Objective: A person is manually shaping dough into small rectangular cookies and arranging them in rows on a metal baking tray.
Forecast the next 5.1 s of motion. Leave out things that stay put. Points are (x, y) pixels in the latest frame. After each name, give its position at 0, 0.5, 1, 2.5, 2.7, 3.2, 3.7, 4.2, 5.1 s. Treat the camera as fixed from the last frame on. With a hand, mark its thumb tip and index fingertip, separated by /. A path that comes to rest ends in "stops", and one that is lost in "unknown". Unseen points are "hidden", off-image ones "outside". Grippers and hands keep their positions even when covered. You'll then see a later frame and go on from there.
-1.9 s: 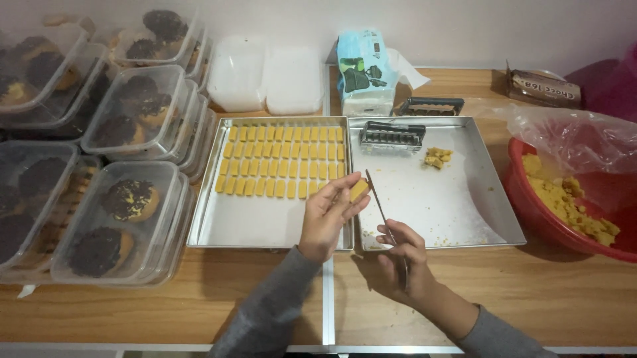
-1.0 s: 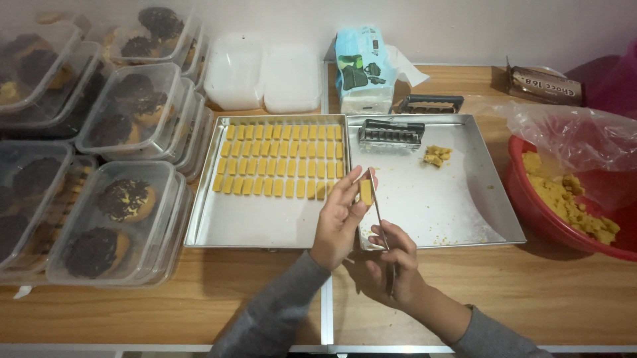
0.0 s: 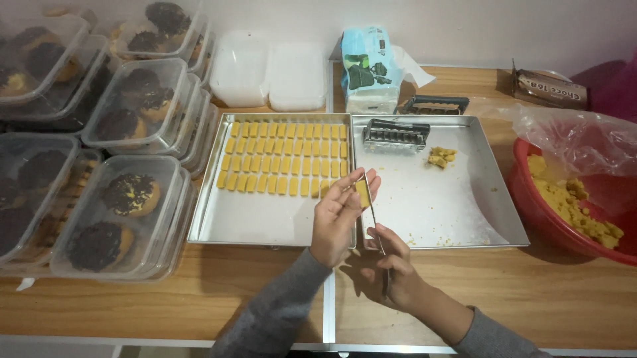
metal spoon: (378, 236) (417, 211) (421, 213) (427, 211) (427, 208) (409, 220) (417, 214) stops
rectangular dough cookie: (363, 193) (357, 192) (363, 200) (364, 201) (362, 203) (360, 200) (349, 196) (324, 203) (320, 212)
left hand: (358, 195)/(361, 172) (357, 195)/(359, 173) (364, 199)/(352, 166) (366, 201)/(370, 178) (357, 194)/(366, 175) (352, 189)/(362, 176) (347, 184)/(352, 178) (330, 190)/(329, 183) (318, 208)/(324, 197)
right hand: (368, 271)/(381, 265) (434, 231)/(424, 225) (430, 223)/(428, 226) (446, 219)/(441, 226) (448, 215)/(440, 222) (413, 234)/(409, 234) (426, 230)/(416, 228) (429, 227)/(418, 223) (431, 225)/(420, 221)

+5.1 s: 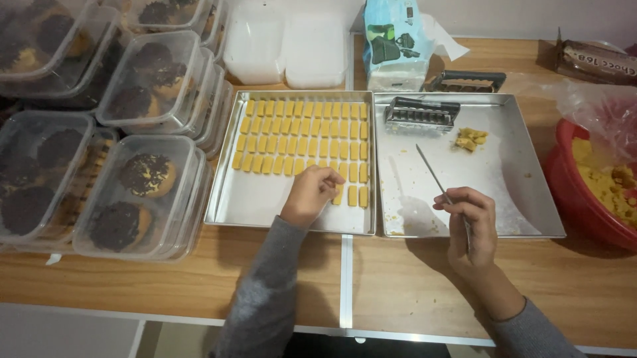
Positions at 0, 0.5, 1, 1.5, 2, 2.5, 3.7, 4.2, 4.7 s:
metal spoon: (448, 200) (448, 199) (448, 199) (448, 199) (448, 199) (450, 198) (436, 208) (435, 205) (435, 199)
left hand: (335, 190)/(342, 180) (334, 209)/(341, 185) (334, 206)/(339, 184) (336, 205)/(341, 181) (338, 204)/(342, 185) (333, 197)/(338, 184) (343, 219)/(343, 191) (352, 210)/(346, 191) (359, 211)/(357, 187)
right hand: (458, 212)/(446, 208) (460, 213)/(447, 207) (461, 213)/(448, 207) (461, 213)/(449, 206) (459, 213)/(447, 206) (463, 213)/(450, 207) (450, 224)/(444, 227) (446, 223)/(440, 222) (448, 215)/(437, 214)

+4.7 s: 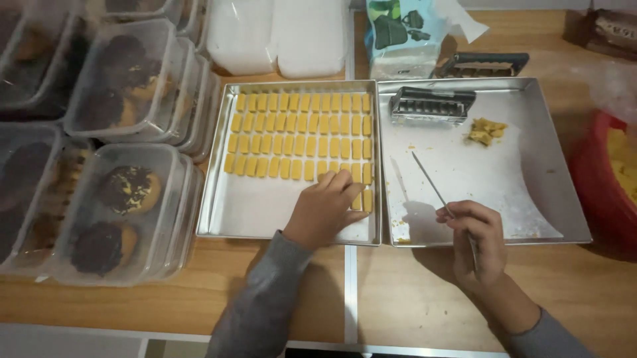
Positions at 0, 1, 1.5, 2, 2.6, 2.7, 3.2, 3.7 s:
metal spoon: (447, 207) (496, 195) (509, 182) (512, 188) (512, 189) (513, 189) (519, 182) (504, 187)
left hand: (363, 214)/(360, 188) (364, 208)/(360, 187) (352, 197)/(350, 179) (349, 194)/(348, 182) (348, 193)/(346, 181) (348, 193)/(345, 181) (336, 182)/(336, 173) (307, 163)/(312, 155)
right hand: (462, 226)/(449, 223) (479, 210)/(476, 196) (513, 194)/(498, 184) (514, 193)/(500, 187) (515, 192)/(502, 185) (516, 191)/(504, 185) (512, 195)/(507, 182) (491, 224)/(490, 191)

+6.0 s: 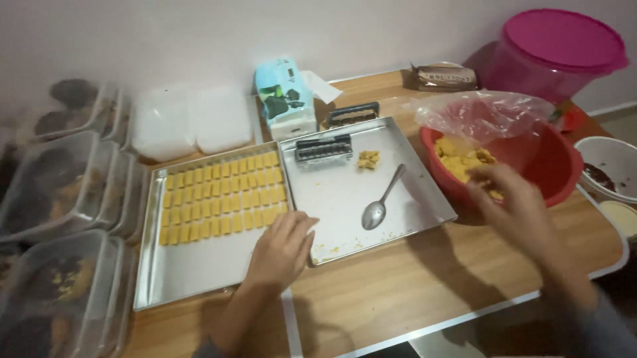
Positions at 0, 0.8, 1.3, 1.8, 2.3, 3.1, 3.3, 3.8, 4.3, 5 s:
small lump of dough scraps: (368, 159) (368, 159) (368, 159) (368, 159) (368, 159) (368, 161) (367, 162) (368, 160) (368, 151) (330, 186)
left hand: (310, 231)/(314, 220) (322, 244)/(328, 236) (320, 243)/(329, 236) (319, 246)/(326, 239) (322, 239)/(328, 239) (338, 248)/(329, 251) (332, 245)/(329, 253) (338, 254)/(326, 263) (340, 253)/(331, 251) (324, 194)/(325, 167)
right hand: (468, 192)/(465, 181) (462, 183)/(489, 196) (493, 188)/(505, 188) (487, 162)/(483, 156) (486, 148)/(499, 150) (372, 165)/(370, 146) (362, 173)/(368, 153) (365, 159)/(366, 160) (376, 145)/(368, 145) (330, 181)/(327, 172)

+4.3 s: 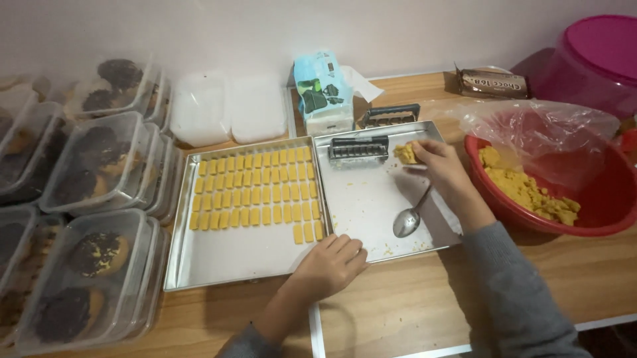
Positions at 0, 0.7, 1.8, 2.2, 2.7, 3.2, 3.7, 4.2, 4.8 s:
small lump of dough scraps: (405, 153) (363, 187) (364, 202) (367, 196) (365, 195) (360, 188) (364, 192) (363, 194) (353, 188)
left hand: (369, 257)/(360, 253) (357, 195)/(361, 167) (369, 203)/(371, 182) (359, 208)/(366, 176) (357, 206)/(366, 180) (358, 200)/(355, 174) (358, 195)/(361, 174) (361, 209)/(361, 172) (357, 192)/(346, 170)
right hand: (413, 148)/(405, 148) (362, 181)/(359, 172) (360, 184)/(346, 194) (359, 200)/(353, 206) (372, 188)/(356, 182) (365, 193)/(357, 171) (364, 192)/(351, 178) (373, 188)/(355, 181) (351, 208)/(351, 167)

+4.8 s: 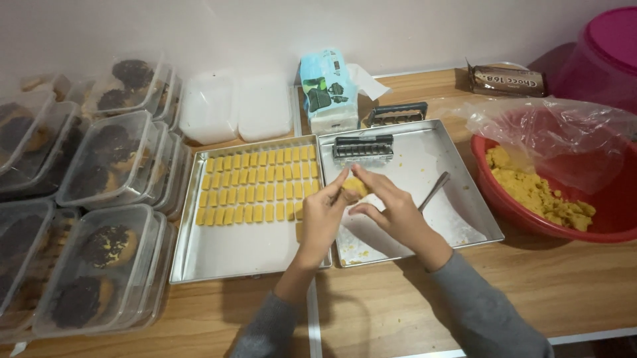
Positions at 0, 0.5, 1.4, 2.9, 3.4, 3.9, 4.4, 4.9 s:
left hand: (358, 193)/(348, 170) (354, 189)/(349, 173) (353, 186)/(357, 183) (365, 265)/(367, 270) (372, 264)/(373, 252) (389, 265)/(366, 251) (384, 263)/(365, 254) (383, 265)/(369, 259)
right hand: (352, 208)/(352, 167) (362, 202)/(355, 163) (354, 206)/(345, 182) (368, 189)/(357, 181) (363, 194)/(353, 187) (401, 192)/(380, 178) (396, 194)/(378, 180) (406, 200)/(377, 173)

